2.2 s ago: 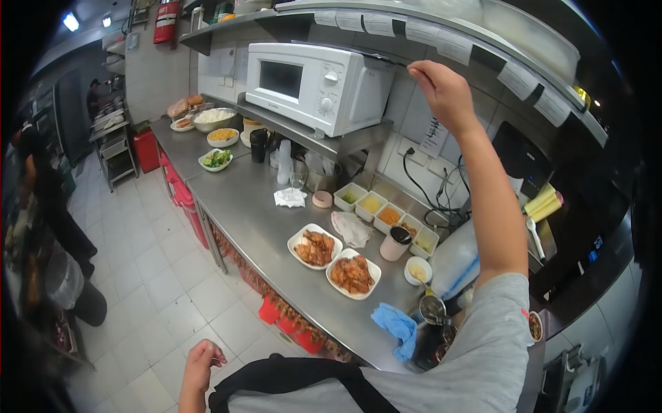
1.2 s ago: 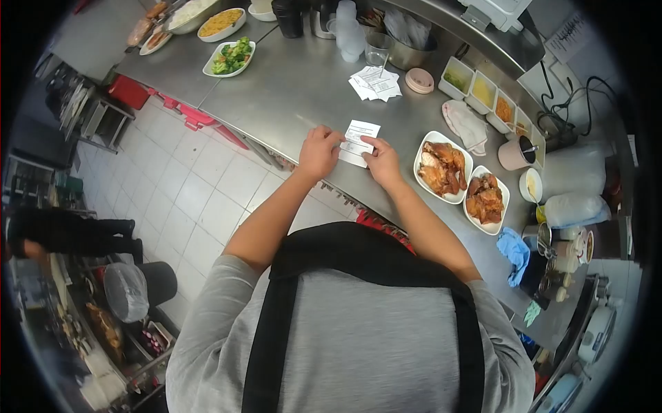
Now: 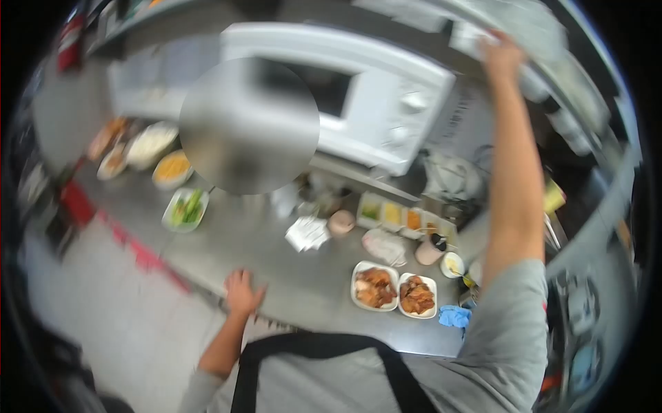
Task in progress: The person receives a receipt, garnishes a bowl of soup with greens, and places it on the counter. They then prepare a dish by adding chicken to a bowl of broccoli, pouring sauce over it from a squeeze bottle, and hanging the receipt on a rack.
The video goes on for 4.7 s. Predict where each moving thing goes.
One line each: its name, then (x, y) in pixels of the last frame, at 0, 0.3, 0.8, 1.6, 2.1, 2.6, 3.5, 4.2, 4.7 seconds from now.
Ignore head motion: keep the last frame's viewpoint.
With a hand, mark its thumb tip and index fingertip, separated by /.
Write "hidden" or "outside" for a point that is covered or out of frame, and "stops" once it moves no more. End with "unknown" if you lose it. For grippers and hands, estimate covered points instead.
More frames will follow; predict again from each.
white square bowl of broccoli: (185, 210) (185, 210) (192, 214) (313, 290) (315, 285) (309, 283) (314, 284) (311, 283) (314, 277)
metal tongs: hidden hidden hidden hidden hidden hidden (501, 299) (324, 254) (329, 270)
left hand: (263, 287)/(250, 274) (198, 232)/(189, 235) (197, 226)/(196, 222) (320, 308)/(294, 310) (313, 308)/(300, 307) (287, 303)/(287, 300) (301, 309)/(288, 299) (304, 312)/(284, 299) (261, 278)/(252, 275)
right hand: (482, 39)/(493, 33) (440, 206)/(441, 191) (421, 359)/(424, 351) (490, 298)/(489, 297) (499, 299)/(499, 297) (489, 316)/(491, 314) (498, 308)/(506, 303) (333, 257)/(337, 251) (339, 277)/(337, 268)

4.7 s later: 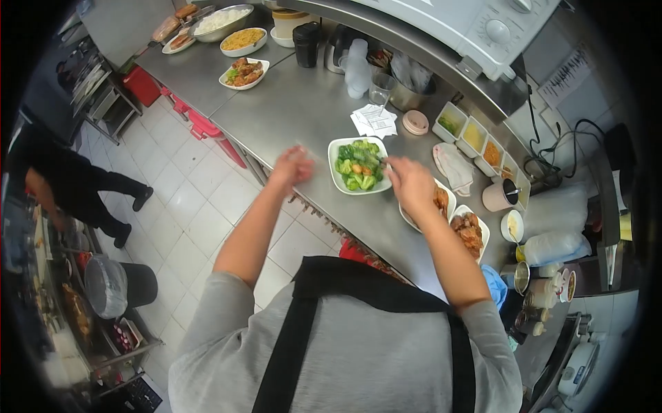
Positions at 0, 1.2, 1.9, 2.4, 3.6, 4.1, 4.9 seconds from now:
white square bowl of fried chicken with greens: (244, 73) (362, 175) (482, 332) (495, 317) (537, 330) (551, 353) (557, 324)
metal tongs: (381, 160) (537, 286) (499, 328) (544, 329) hidden hidden hidden
leafy green vegetable piece: hidden (348, 149) (470, 293) (516, 286) (561, 326) stops
left hand: (304, 151)/(297, 148) (320, 192)/(323, 178) (459, 333)/(462, 311) (477, 318)/(477, 302) (534, 327)/(533, 317) (576, 314)/(573, 311) (557, 257)/(560, 251)
right hand: (389, 172)/(390, 161) (532, 301)/(535, 301) (502, 336)/(507, 333) (544, 341)/(546, 337) (560, 326)/(550, 319) (558, 361)/(556, 356) (562, 344)/(561, 345)

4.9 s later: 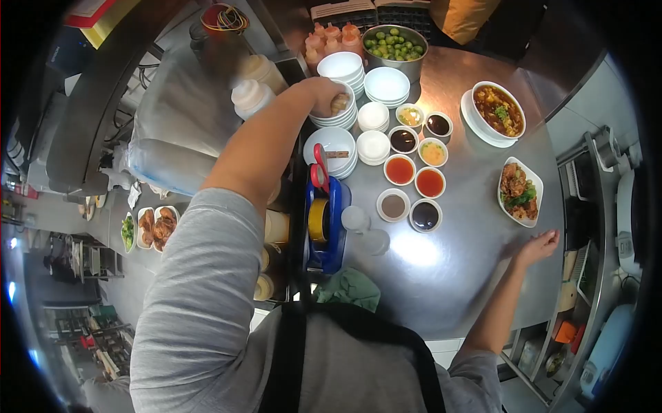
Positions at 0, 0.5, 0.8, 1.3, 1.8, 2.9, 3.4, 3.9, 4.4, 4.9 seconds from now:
white order ticket: hidden hidden hidden hidden hidden (109, 197) (142, 190) hidden hidden hidden
wooden clothespin: (335, 154) (412, 130) (469, 117) hidden hidden hidden hidden hidden hidden hidden
left hand: (328, 113)/(342, 96) (328, 84)/(329, 71) (329, 91)/(330, 80) (338, 112)/(338, 84) (195, 352)/(200, 347) (108, 199)/(104, 194) (136, 187)/(136, 190) (33, 221)/(26, 207) unknown
right hand: (551, 230)/(556, 229) (321, 154)/(322, 154) (469, 127)/(472, 112) (549, 169)/(570, 174) unknown

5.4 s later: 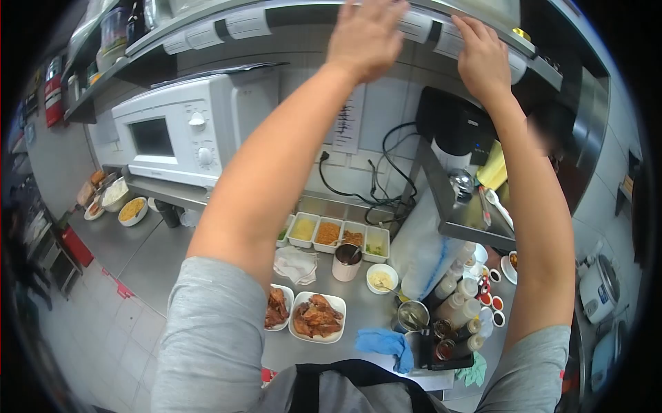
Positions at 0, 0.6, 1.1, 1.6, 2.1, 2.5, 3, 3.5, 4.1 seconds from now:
white order ticket: (248, 24) (352, 13) (342, 16) (364, 18) (364, 18) (364, 18) (364, 18) (364, 18) (358, 18)
white order ticket: (204, 36) (204, 36) (243, 20) (292, 16) stops
white order ticket: (176, 43) (176, 43) (176, 43) (172, 40) (193, 32) (216, 26) (227, 23) (246, 21) (238, 23)
left hand: (400, 33)/(401, 1) (322, 20)/outside (265, 25)/(259, 3) (189, 34)/(179, 24) (200, 34)/(194, 22) (243, 30)/(242, 7) (251, 31)/(256, 2) (247, 27)/outside (340, 26)/(370, 3)
right hand: (471, 47)/(454, 16) (363, 9)/outside (337, 22)/outside (384, 240)/(362, 213) (468, 312)/(469, 293) (464, 335)/(469, 316) (476, 344)/(480, 325) (493, 346)/(496, 330) (505, 347)/(507, 330)

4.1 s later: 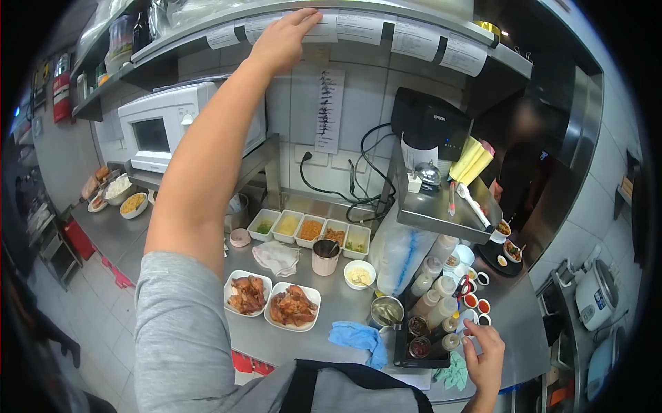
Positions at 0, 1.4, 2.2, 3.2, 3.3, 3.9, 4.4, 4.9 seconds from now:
white square bowl of broccoli: (195, 279) (195, 279) (195, 279) (200, 305) (225, 315) (373, 330) (532, 343) (518, 374)
left hand: (296, 37)/(321, 15) (218, 325)/(213, 314) (187, 307)/(178, 302) (186, 327)/(191, 319) (210, 337)/(216, 329) (317, 352)/(314, 321) (328, 357)/(319, 348) (336, 354)/(329, 347)
right hand: (469, 342)/(470, 324) (375, 321)/(373, 306) (373, 321)/(369, 306) (286, 357)/(281, 340) (279, 354)/(279, 332) (396, 365)/(389, 338) (531, 367)/(533, 354) (513, 381)/(512, 375)

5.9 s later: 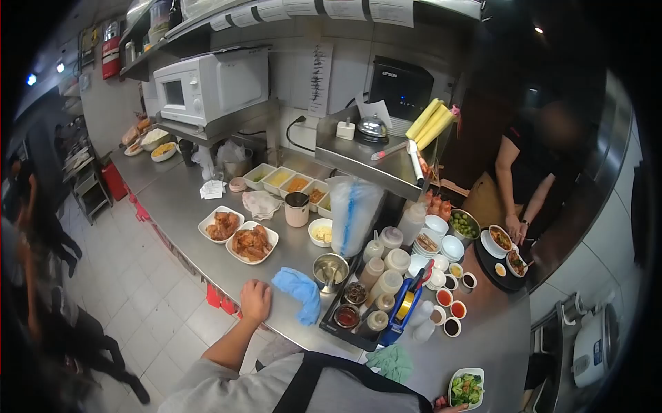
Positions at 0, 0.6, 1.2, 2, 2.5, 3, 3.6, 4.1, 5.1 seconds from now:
white square bowl of broccoli: (467, 389) (470, 387) (470, 388) (492, 327) (492, 327) (492, 327) (492, 327) hidden hidden
right hand: (464, 404)/(454, 394) (469, 405)/(462, 401) (467, 405)/(463, 402) (488, 354)/(478, 349) unknown

